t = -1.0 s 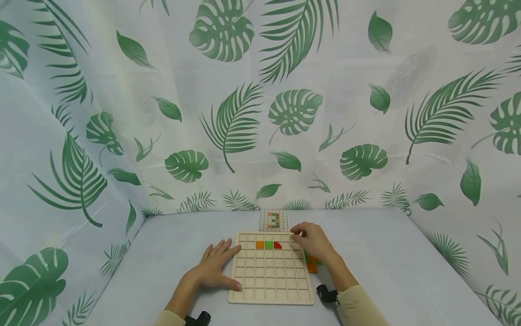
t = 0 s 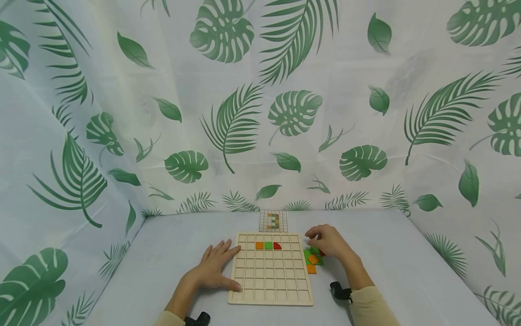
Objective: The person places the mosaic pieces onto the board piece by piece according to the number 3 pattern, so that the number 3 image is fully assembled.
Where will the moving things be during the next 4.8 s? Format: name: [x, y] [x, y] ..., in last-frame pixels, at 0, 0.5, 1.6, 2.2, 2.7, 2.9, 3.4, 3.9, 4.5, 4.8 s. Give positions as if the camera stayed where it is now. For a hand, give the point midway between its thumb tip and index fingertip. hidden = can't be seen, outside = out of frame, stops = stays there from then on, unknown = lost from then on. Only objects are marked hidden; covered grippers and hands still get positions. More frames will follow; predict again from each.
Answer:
green square tile: [314, 251] [314, 251] [313, 247] [313, 244] [312, 236] [310, 234] [303, 234] [296, 235] [285, 240] [282, 244]
right hand: [314, 239] [318, 246] [320, 248] [320, 244] [316, 237] [314, 235] [307, 234] [301, 235] [292, 239] [289, 244]

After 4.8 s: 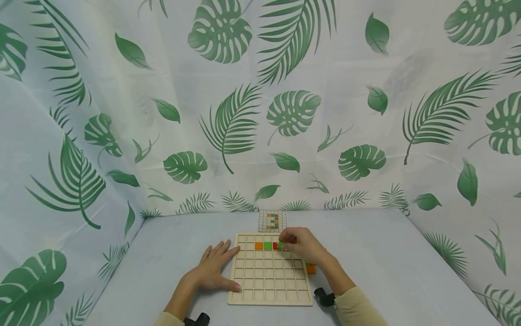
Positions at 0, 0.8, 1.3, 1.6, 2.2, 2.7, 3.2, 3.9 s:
green square tile: [281, 244] [278, 251] stops

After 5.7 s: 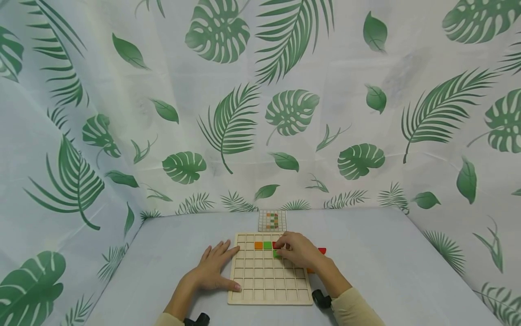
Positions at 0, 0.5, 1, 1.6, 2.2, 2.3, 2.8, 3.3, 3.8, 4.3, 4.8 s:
orange square tile: hidden hidden hidden [312, 259] [312, 259] [312, 259] [312, 259] [311, 259] [311, 258] [311, 252] [305, 243]
right hand: [284, 250] [284, 249] [288, 245] [300, 239] [307, 239] [308, 240] [314, 250] [318, 257] [319, 259] [318, 253] [311, 241]

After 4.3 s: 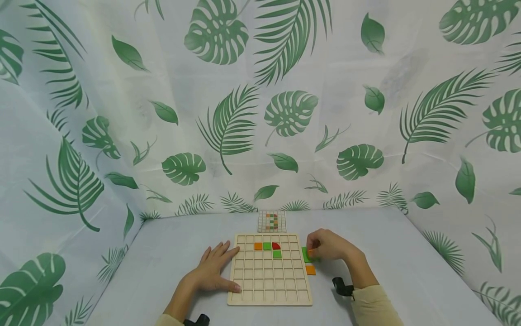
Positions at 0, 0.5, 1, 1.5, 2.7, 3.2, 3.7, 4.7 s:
orange square tile: [310, 253] [304, 243] [297, 243] [291, 246] [282, 254] [282, 254] [280, 256] [278, 262]
right hand: [317, 253] [310, 242] [305, 242] [297, 244] [289, 251] [288, 251] [287, 254] [286, 259]

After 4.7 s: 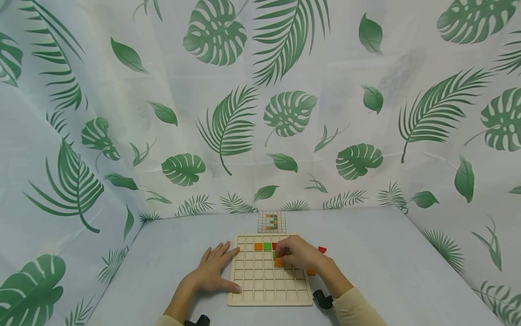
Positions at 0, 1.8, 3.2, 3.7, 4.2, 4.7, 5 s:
right hand: [286, 259] [285, 263] [285, 254] [285, 255] [292, 249] [299, 247] [302, 248]

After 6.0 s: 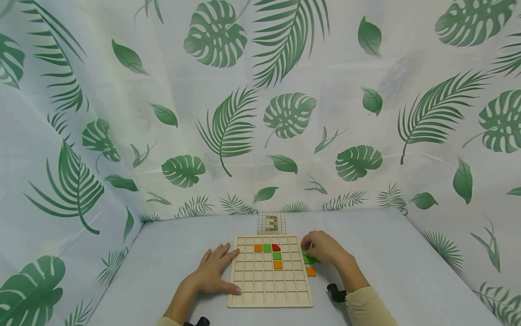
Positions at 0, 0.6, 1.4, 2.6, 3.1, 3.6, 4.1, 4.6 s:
green square tile: [306, 253] [306, 251] [299, 245] [277, 252] [273, 257] [270, 262] stops
right hand: [312, 250] [313, 251] [305, 244] [285, 250] [282, 256] [279, 259] stops

